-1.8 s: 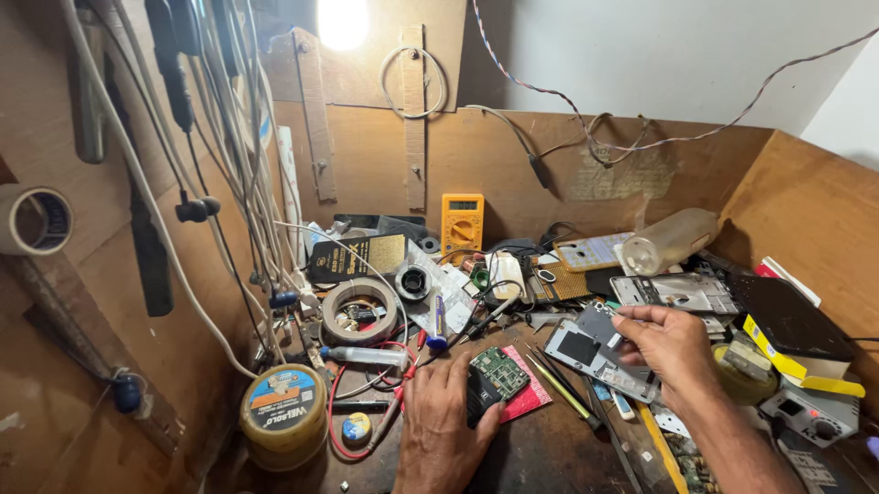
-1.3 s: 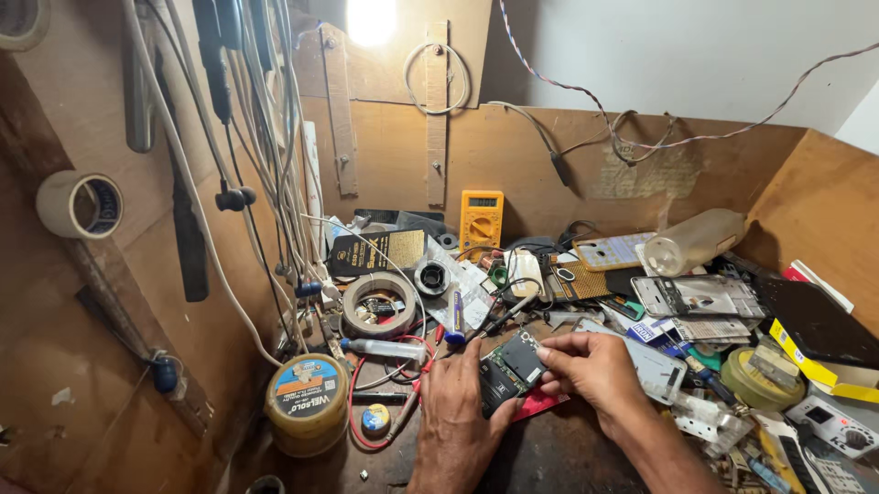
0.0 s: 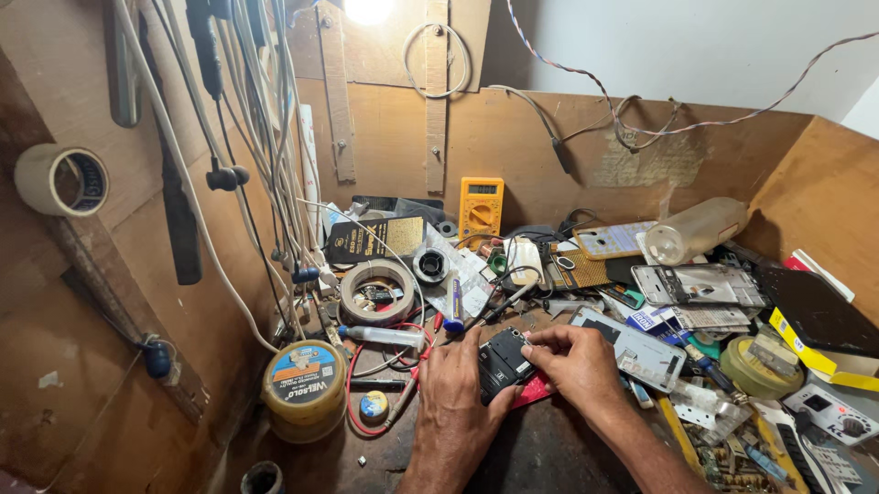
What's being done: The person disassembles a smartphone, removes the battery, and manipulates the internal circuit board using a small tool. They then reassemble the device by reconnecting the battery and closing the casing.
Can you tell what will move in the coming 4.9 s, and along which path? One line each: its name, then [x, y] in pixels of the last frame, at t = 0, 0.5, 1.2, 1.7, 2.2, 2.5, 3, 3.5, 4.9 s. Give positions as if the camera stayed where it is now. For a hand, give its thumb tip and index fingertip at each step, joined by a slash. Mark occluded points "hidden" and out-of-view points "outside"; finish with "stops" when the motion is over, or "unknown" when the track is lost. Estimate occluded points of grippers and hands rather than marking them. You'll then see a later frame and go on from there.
opened black smartphone: [489, 370] [489, 370] [488, 370] [489, 373] [491, 372] [497, 377] [490, 376] [504, 365] [507, 369]
left hand: [513, 394]/[475, 328] [513, 395]/[476, 328] [513, 395]/[474, 327] [508, 392]/[475, 327] [512, 395]/[475, 327] [511, 403]/[482, 328] [511, 400]/[480, 320] [513, 399]/[511, 361] [510, 400]/[511, 359]
right hand: [527, 350]/[530, 338] [519, 351]/[530, 332] [514, 355]/[513, 325] [509, 371]/[503, 335] [586, 349]/[574, 325] [589, 363]/[571, 336] [537, 374]/[536, 344] [561, 353]/[562, 337] [669, 338]/[675, 328]

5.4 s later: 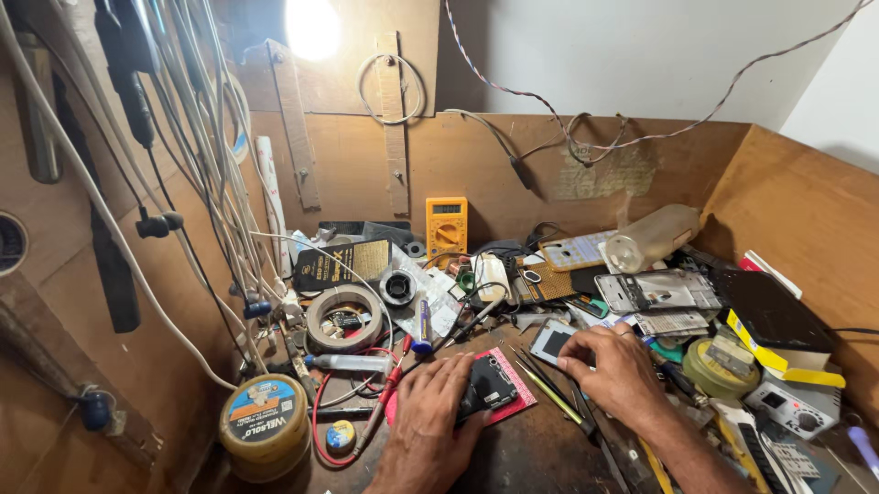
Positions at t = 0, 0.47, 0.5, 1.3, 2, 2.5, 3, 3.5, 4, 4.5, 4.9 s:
left hand: [484, 416]/[465, 352] [501, 403]/[473, 332] [501, 401]/[473, 330] [500, 409]/[463, 337] [496, 406]/[455, 343] stops
right hand: [561, 366]/[570, 361] [561, 367]/[575, 362] [561, 367]/[576, 362] [514, 352]/[517, 355] [501, 350]/[499, 341] [499, 351]/[504, 353] [492, 368]/[490, 358] [496, 356]/[500, 349] [491, 351]/[500, 348] [492, 358]/[498, 350] [501, 348]/[506, 350]

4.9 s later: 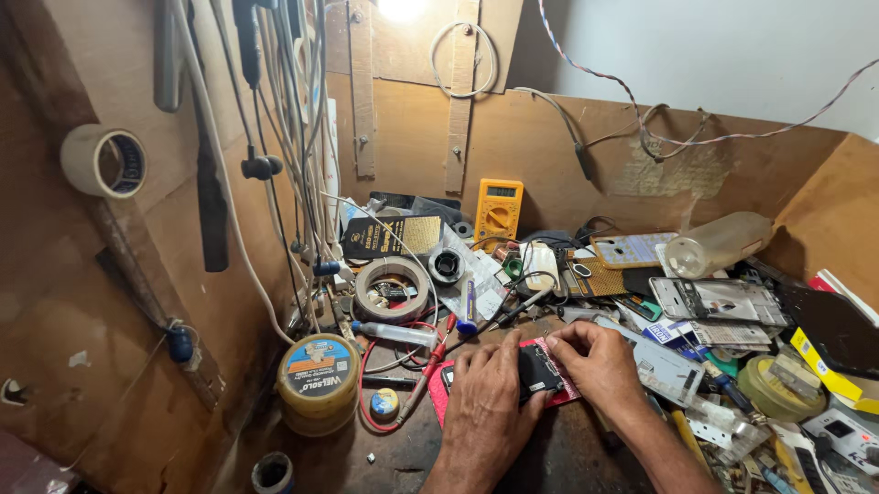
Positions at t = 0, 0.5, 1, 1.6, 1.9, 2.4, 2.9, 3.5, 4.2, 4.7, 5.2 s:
left hand: [544, 399]/[514, 329] [544, 401]/[513, 330] [545, 400]/[513, 329] [548, 401]/[514, 330] [547, 402]/[515, 332] [547, 401]/[515, 332] [546, 406]/[510, 332] [539, 402]/[508, 333] [541, 401]/[533, 366] stops
right hand: [551, 341]/[555, 344] [542, 345]/[550, 346] [603, 330]/[603, 331] [650, 370]/[650, 369] [651, 380]/[655, 381] [618, 385]/[625, 385] [611, 388]/[615, 389] [555, 409]/[560, 359] [553, 353]/[557, 350] [538, 350]/[551, 352] [541, 348]/[552, 353]

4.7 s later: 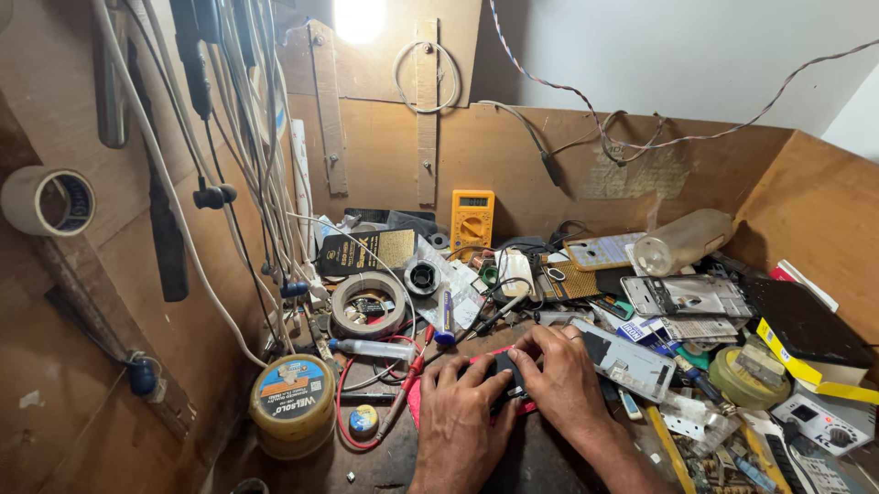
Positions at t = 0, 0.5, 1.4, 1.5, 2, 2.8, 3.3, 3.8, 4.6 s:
opened black smartphone: [494, 380] [494, 379] [496, 379] [497, 379] [490, 381] [486, 377] [485, 399] [490, 405] [487, 409]
black circuit board cover plate: [508, 370] [508, 369] [514, 372] [514, 372] [514, 372] [500, 352] [499, 354] [498, 360] [498, 364]
left hand: [517, 404]/[507, 372] [516, 405]/[507, 371] [516, 402]/[505, 370] [517, 402]/[507, 370] [513, 405]/[472, 337] [509, 398]/[453, 315] [493, 367]/[502, 353] [494, 372]/[498, 359] [487, 361]/[498, 362]
right hand: [513, 353]/[525, 354] [516, 351]/[527, 356] [528, 341]/[534, 344] [552, 333]/[558, 336] [585, 331]/[598, 325] [506, 344]/[501, 349] [503, 346]/[492, 348] [488, 334]/[487, 342] [486, 338]/[483, 346]

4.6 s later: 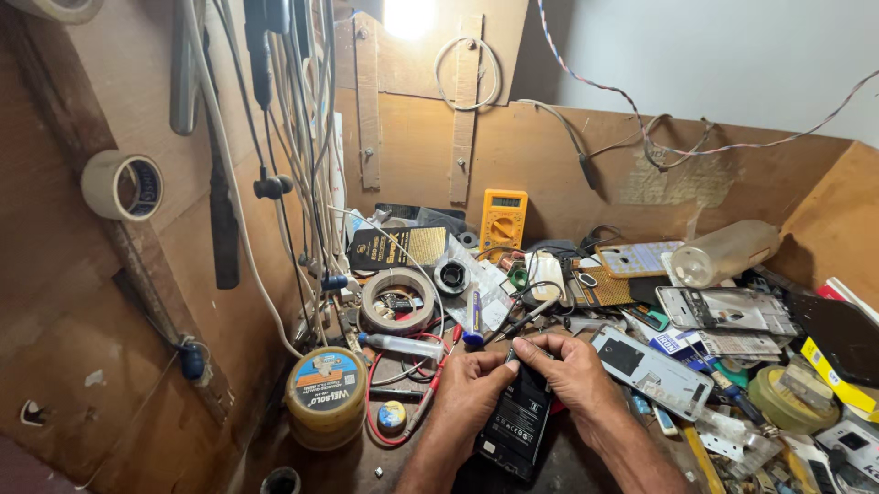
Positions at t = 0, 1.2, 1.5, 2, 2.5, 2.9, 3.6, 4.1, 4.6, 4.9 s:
black circuit board cover plate: [530, 370] [534, 366] [535, 365] [537, 368] [576, 355] [580, 374] [586, 381] [585, 385] hidden hidden
left hand: [519, 367]/[529, 368] [517, 399]/[524, 364] [519, 398]/[530, 367] [519, 399]/[527, 367] [521, 398]/[531, 373] [517, 370]/[525, 374] [519, 380]/[522, 369] stops
right hand: [518, 343]/[514, 351] [537, 345]/[532, 346] [535, 343]/[532, 344] [535, 345]/[532, 347] [584, 328]/[578, 336] [588, 345]/[581, 350] [594, 359]/[594, 359] [589, 362]/[601, 361] [534, 353]/[530, 347] [523, 353]/[524, 348]

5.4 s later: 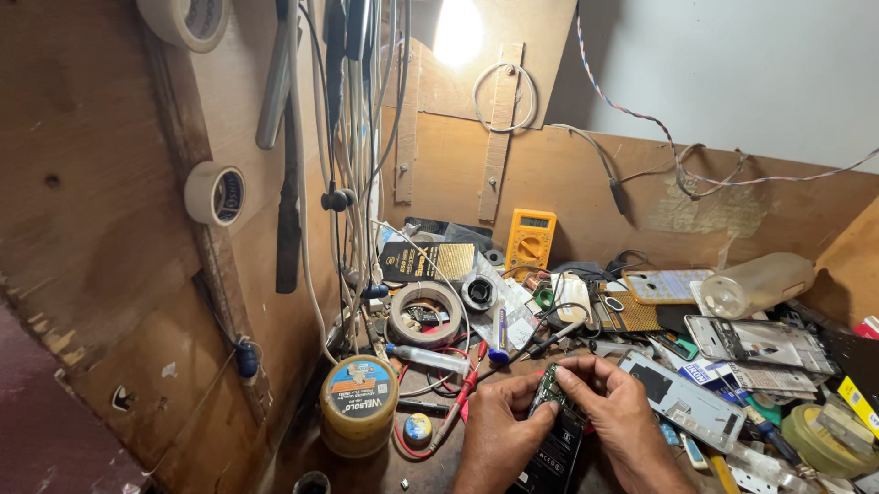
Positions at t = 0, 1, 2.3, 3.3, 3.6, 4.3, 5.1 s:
left hand: [555, 407]/[556, 377] [552, 402]/[557, 386] [553, 407]/[552, 389] [555, 408]/[556, 391] [556, 403]/[554, 390] [559, 394]/[554, 394] [546, 379]/[555, 400]
right hand: [562, 373]/[556, 368] [561, 375]/[555, 371] [563, 382]/[555, 376] [568, 379]/[558, 370] [578, 380]/[565, 376] [666, 399]/[667, 382] [616, 428]/[634, 393]

